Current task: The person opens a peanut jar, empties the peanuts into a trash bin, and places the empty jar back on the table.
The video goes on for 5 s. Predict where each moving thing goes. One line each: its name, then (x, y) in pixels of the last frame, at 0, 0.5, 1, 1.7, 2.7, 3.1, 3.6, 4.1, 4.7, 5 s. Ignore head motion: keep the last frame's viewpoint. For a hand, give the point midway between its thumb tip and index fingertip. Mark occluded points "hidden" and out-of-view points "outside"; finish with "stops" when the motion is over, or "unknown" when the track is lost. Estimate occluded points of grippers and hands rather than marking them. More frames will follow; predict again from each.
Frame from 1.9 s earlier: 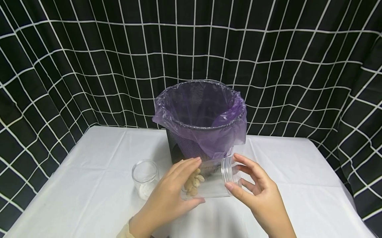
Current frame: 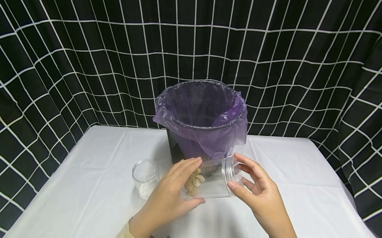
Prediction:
clear plastic peanut jar: (206, 178) (206, 178) (207, 179) (203, 174) (181, 158) (177, 154) (171, 151) (166, 149) (162, 146) (158, 145)
clear round plastic lid: (233, 174) (233, 174) (233, 175) (235, 170) (229, 180) (225, 187) (221, 193) (218, 198) (216, 202) (214, 203)
left hand: (210, 176) (210, 176) (210, 176) (204, 171) (185, 157) (181, 155) (176, 153) (174, 149) (169, 146) (166, 145)
right hand: (236, 164) (237, 164) (237, 164) (240, 164) (229, 171) (225, 176) (220, 183) (218, 186) (215, 190) (214, 193)

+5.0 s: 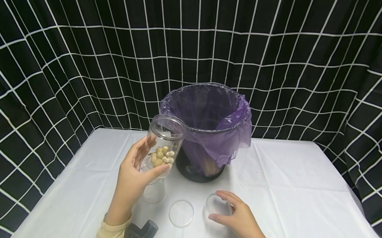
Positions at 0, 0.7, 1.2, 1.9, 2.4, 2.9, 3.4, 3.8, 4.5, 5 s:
clear plastic peanut jar: (163, 147) (157, 146) (157, 146) (158, 146) (159, 147) (159, 147) (144, 134) (132, 113) (145, 98) (158, 93)
clear round plastic lid: (218, 207) (217, 209) (217, 212) (217, 212) (218, 213) (218, 214) stops
left hand: (171, 147) (165, 145) (165, 145) (166, 145) (166, 146) (167, 145) (154, 138) (144, 120) (155, 104) (166, 99)
right hand: (219, 196) (218, 199) (218, 202) (218, 202) (218, 204) (218, 204) (222, 196) (231, 176) (261, 134) (266, 106)

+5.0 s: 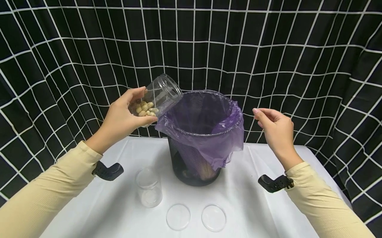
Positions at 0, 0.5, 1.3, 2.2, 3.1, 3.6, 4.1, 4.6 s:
clear plastic peanut jar: (155, 99) (165, 93) (184, 90) (194, 96) (191, 102) (193, 104) (190, 105) (190, 102)
left hand: (163, 105) (171, 99) (189, 96) (198, 99) (196, 102) stops
right hand: (257, 111) (244, 102) (241, 108) stops

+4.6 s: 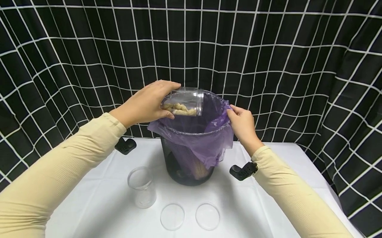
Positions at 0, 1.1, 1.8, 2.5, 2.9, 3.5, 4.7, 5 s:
clear plastic peanut jar: (181, 102) (180, 107) (178, 98) (178, 94) (180, 95) (179, 104) (176, 103) (175, 89)
left hand: (187, 103) (184, 106) (183, 102) (183, 101) (184, 101) (184, 102) (181, 100) (179, 96)

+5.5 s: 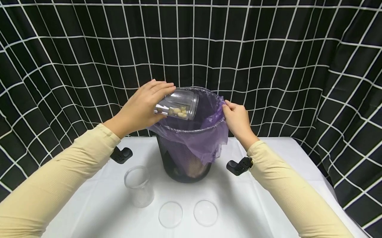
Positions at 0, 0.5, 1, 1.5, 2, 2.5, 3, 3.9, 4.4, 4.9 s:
clear plastic peanut jar: (176, 104) (177, 101) (178, 103) (177, 102) (176, 100) (177, 103) (178, 95) (186, 99) (182, 106) (169, 104)

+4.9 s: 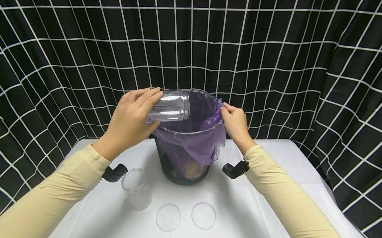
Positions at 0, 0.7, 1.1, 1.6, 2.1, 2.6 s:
clear plastic peanut jar: (167, 106) (157, 121) (158, 136) (163, 151) (173, 172) (180, 188)
left hand: (170, 107) (161, 126) (162, 138) (166, 151) (176, 169) (182, 182)

